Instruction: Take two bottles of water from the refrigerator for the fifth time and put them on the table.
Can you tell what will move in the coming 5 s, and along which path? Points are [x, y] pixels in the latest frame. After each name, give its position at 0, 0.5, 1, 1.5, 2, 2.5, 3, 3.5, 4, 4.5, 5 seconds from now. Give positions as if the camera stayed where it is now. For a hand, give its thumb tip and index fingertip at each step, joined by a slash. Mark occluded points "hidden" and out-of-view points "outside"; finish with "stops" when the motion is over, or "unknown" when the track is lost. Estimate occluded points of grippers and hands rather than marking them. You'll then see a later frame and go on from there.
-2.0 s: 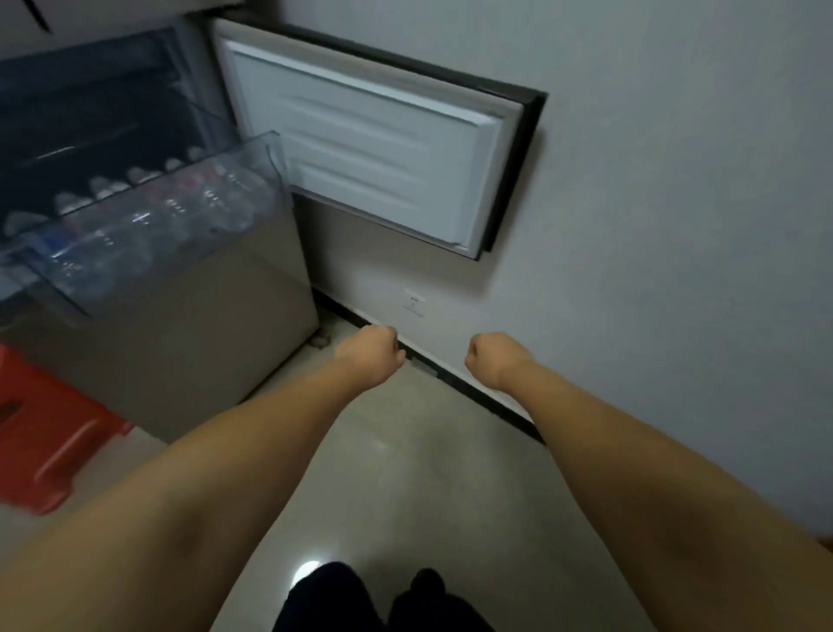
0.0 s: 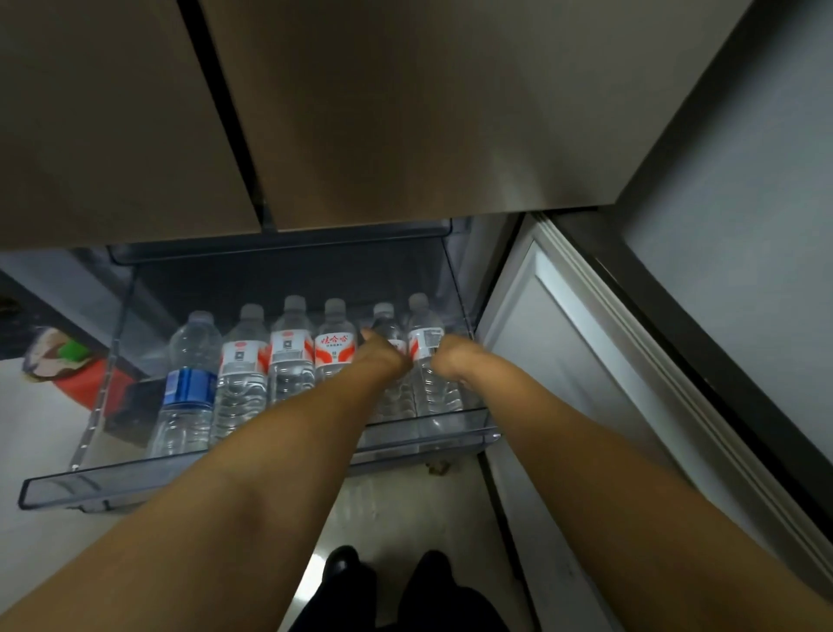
clear water bottle with red and white label: [389, 358] [344, 343] [276, 338] [310, 369] outside outside outside hidden hidden hidden hidden
clear water bottle with red and white label: [429, 354] [416, 355] [407, 357] [397, 356] outside outside outside hidden hidden hidden hidden
left hand: [412, 354]/[368, 333] [346, 323]/[320, 310] [280, 285]/[318, 303] [336, 299]/[368, 326] [403, 437]/[445, 495] outside outside unknown
right hand: [431, 361]/[430, 359] [399, 372]/[416, 361] [391, 364]/[439, 351] [398, 312]/[407, 326] [521, 493]/[504, 475] outside outside unknown

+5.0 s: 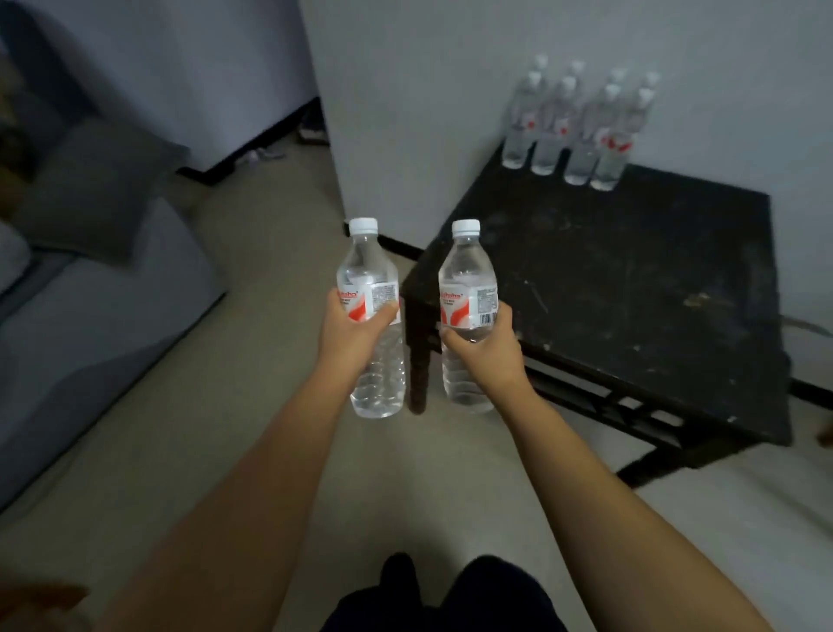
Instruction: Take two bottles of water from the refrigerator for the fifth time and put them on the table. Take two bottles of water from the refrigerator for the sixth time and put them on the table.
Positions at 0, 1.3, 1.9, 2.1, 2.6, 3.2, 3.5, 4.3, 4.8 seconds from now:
clear water bottle with red and white label: [371, 319] [526, 172] [508, 129] [509, 131] [510, 139] [510, 142] [510, 142] hidden hidden
clear water bottle with red and white label: [469, 317] [579, 186] [546, 144] [544, 153] [545, 152] [545, 149] [545, 149] hidden hidden
left hand: [395, 301]/[362, 287] [542, 178]/[522, 170] [518, 147]/[503, 134] [518, 151]/[505, 133] [518, 160]/[503, 144] [496, 193]/[491, 191] [470, 236]/[462, 236] [281, 478]/[266, 485] outside
right hand: [442, 330]/[477, 302] [559, 192]/[590, 181] [528, 153]/[555, 144] [526, 162]/[555, 152] [527, 166]/[560, 153] [523, 192]/[524, 193] [502, 233]/[501, 235] [340, 396]/[340, 395] outside

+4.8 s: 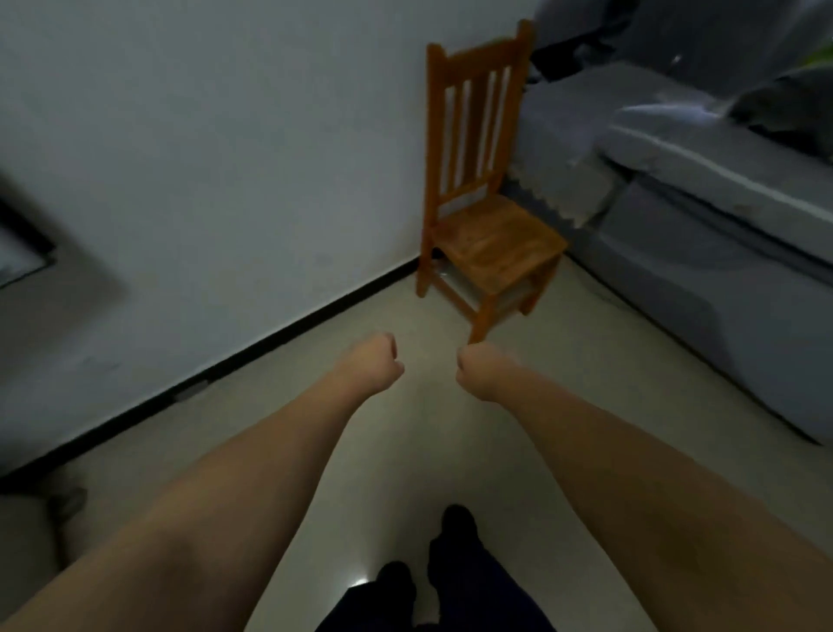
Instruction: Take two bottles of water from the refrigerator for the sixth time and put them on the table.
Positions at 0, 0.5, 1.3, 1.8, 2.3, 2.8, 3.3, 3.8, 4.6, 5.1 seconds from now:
left hand: [397, 361]/[390, 353] [251, 400]/[239, 401] outside outside outside outside outside outside outside outside
right hand: [465, 364]/[465, 362] [314, 350]/[313, 349] outside outside outside outside outside outside outside outside

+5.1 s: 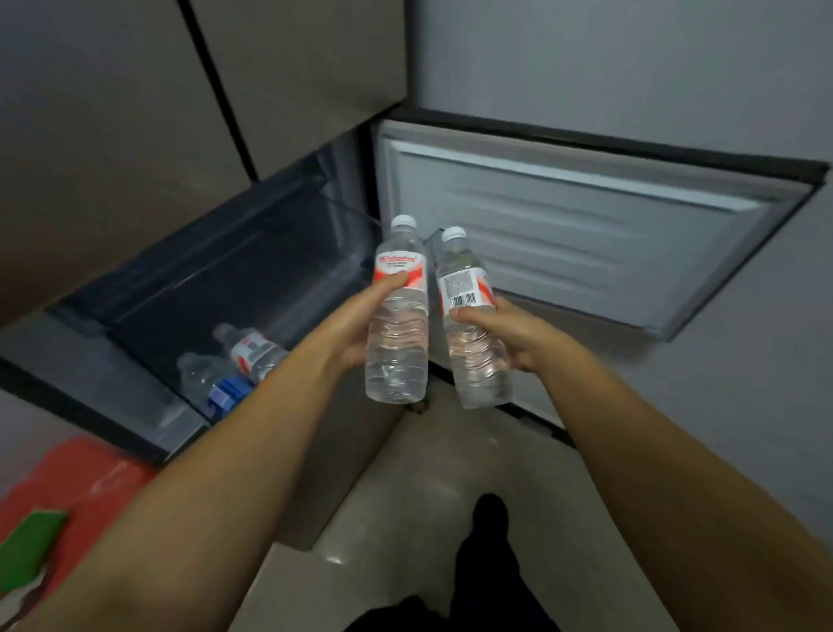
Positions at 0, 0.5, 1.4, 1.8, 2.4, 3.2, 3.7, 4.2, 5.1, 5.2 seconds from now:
clear water bottle with red and white label: [398, 311] [587, 409] outside outside hidden hidden hidden hidden hidden hidden
clear water bottle with red and white label: [471, 318] [700, 462] outside hidden hidden hidden hidden hidden hidden hidden
left hand: [415, 277]/[426, 294] [627, 410]/[588, 375] outside unknown
right hand: [448, 319]/[458, 307] [664, 447]/[717, 448] outside unknown

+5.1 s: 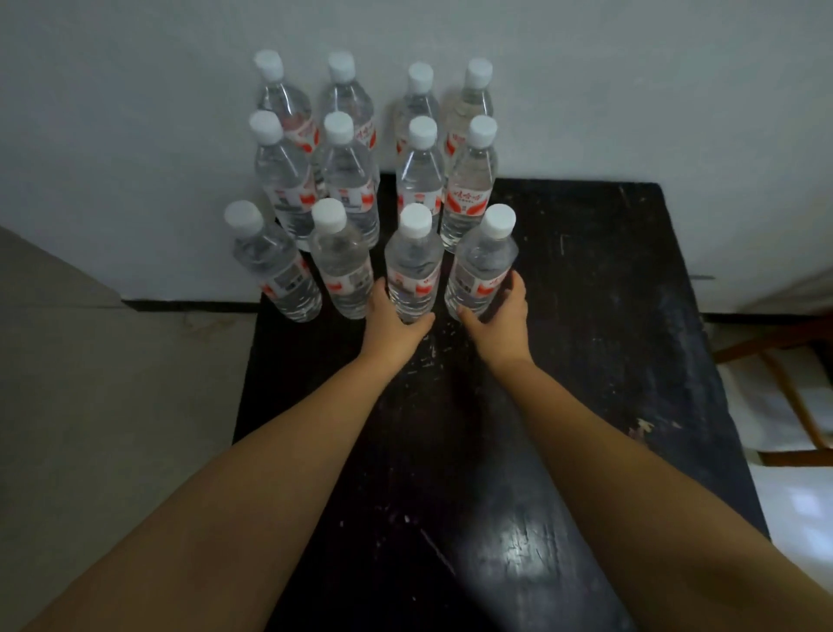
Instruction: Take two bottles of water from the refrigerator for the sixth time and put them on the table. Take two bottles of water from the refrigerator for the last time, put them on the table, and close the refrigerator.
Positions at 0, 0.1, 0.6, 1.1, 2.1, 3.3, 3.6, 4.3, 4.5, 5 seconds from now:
left hand: [435, 313]/[394, 277] [422, 342]/[398, 309] [270, 498]/[268, 489] outside outside unknown
right hand: [457, 308]/[509, 272] [460, 328]/[508, 304] [352, 507]/[367, 490] outside/[260, 597] outside unknown

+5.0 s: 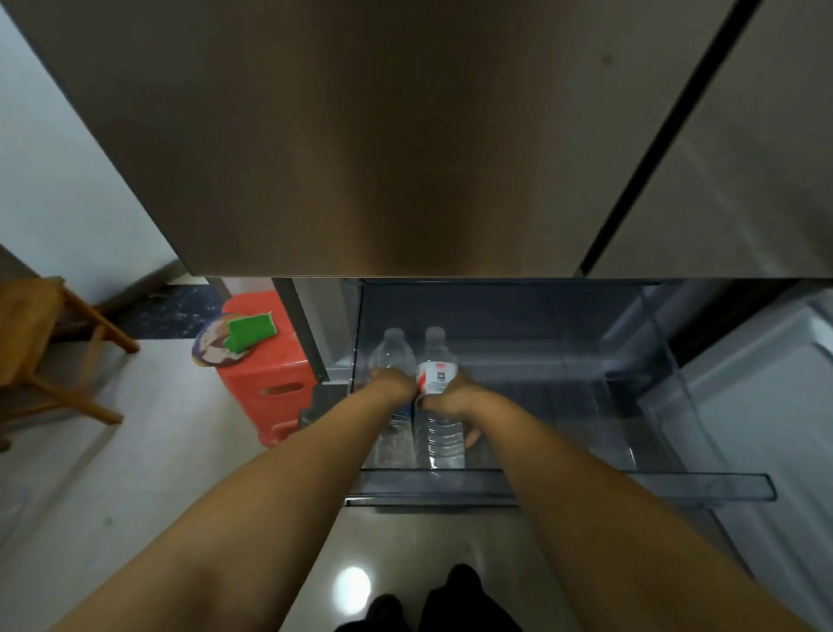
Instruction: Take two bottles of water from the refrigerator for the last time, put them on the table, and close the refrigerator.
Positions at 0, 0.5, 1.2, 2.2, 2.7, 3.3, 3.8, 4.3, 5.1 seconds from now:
clear water bottle with blue label: [393, 397] [397, 399] [431, 372] [606, 570] outside outside hidden hidden hidden
clear water bottle with red and white label: [440, 397] [477, 399] [504, 370] outside outside hidden hidden hidden hidden
left hand: [412, 382]/[398, 382] [425, 406]/[370, 365] [447, 341]/[441, 361] [665, 620]/outside outside unknown
right hand: [417, 406]/[429, 402] [444, 395]/[485, 368] [496, 330]/[492, 352] outside unknown

